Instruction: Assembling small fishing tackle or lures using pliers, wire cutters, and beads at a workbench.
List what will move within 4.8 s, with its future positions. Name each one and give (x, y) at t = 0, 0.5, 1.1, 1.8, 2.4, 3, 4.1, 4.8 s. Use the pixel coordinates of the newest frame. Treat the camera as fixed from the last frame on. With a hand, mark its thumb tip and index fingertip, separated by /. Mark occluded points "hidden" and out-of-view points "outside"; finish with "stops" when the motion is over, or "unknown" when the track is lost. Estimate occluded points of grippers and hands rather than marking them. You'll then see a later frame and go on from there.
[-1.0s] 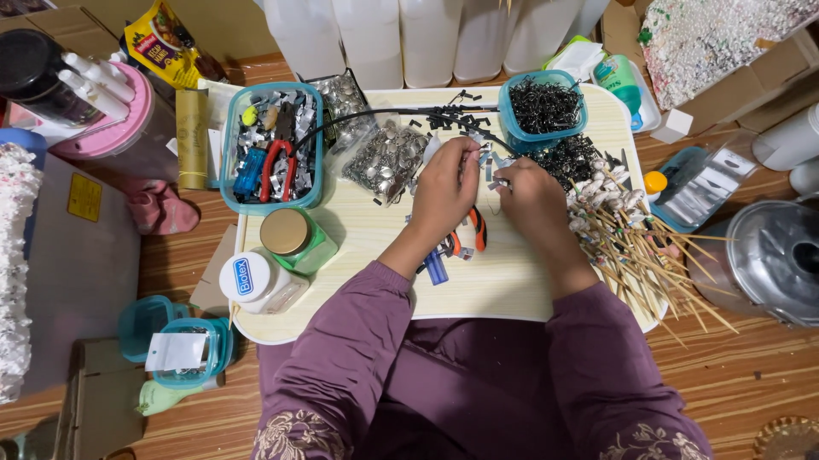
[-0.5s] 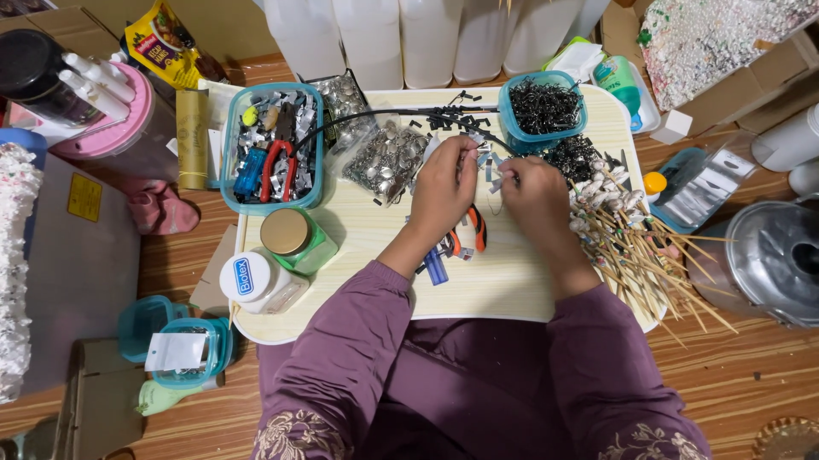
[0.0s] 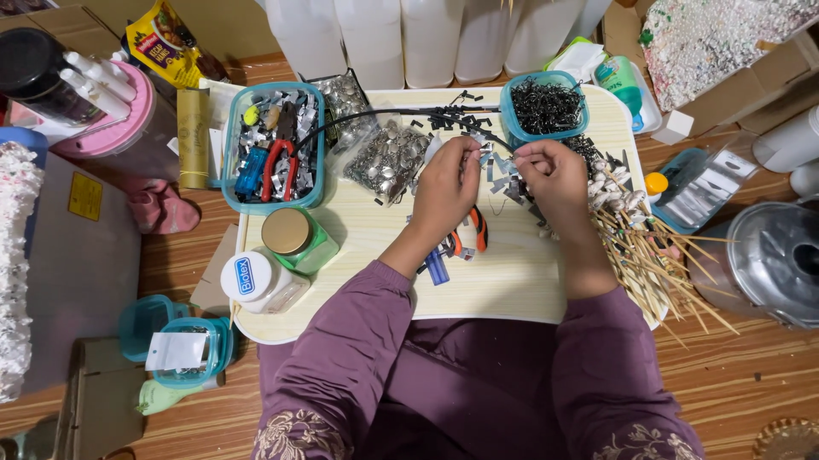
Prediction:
small metal wire tackle piece: (484, 152) (484, 150) (485, 151) (485, 152) (484, 151) (465, 140) stops
left hand: (476, 153)/(478, 146) (477, 154)/(479, 148) (476, 155)/(477, 150) (476, 156)/(478, 149) (477, 154)/(478, 149) (456, 146)/(460, 138) (463, 147)/(464, 142) (464, 146)/(465, 141)
right hand: (521, 161)/(520, 152) (516, 155)/(515, 152) (517, 160)/(520, 158) (534, 184)/(512, 189) (531, 169)/(514, 149) (506, 178)/(501, 167) (487, 169)/(491, 171) (475, 179)/(474, 159)

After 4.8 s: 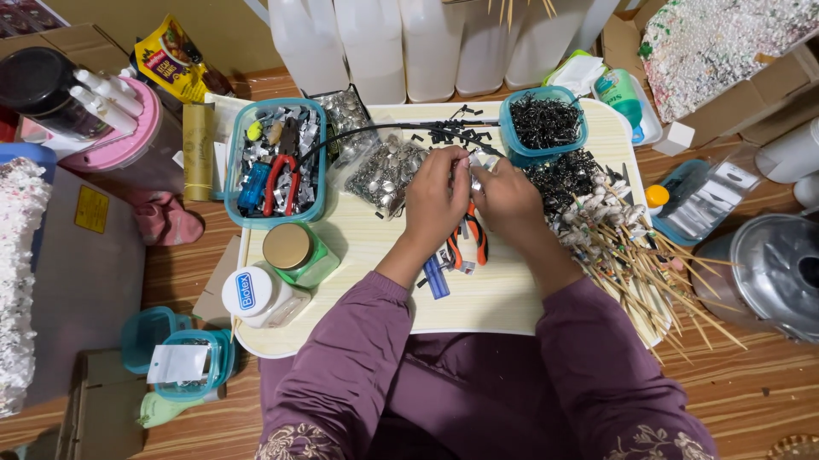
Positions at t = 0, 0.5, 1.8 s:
right hand: (476, 193)/(474, 173) (477, 180)/(479, 176) (481, 172)/(481, 155)

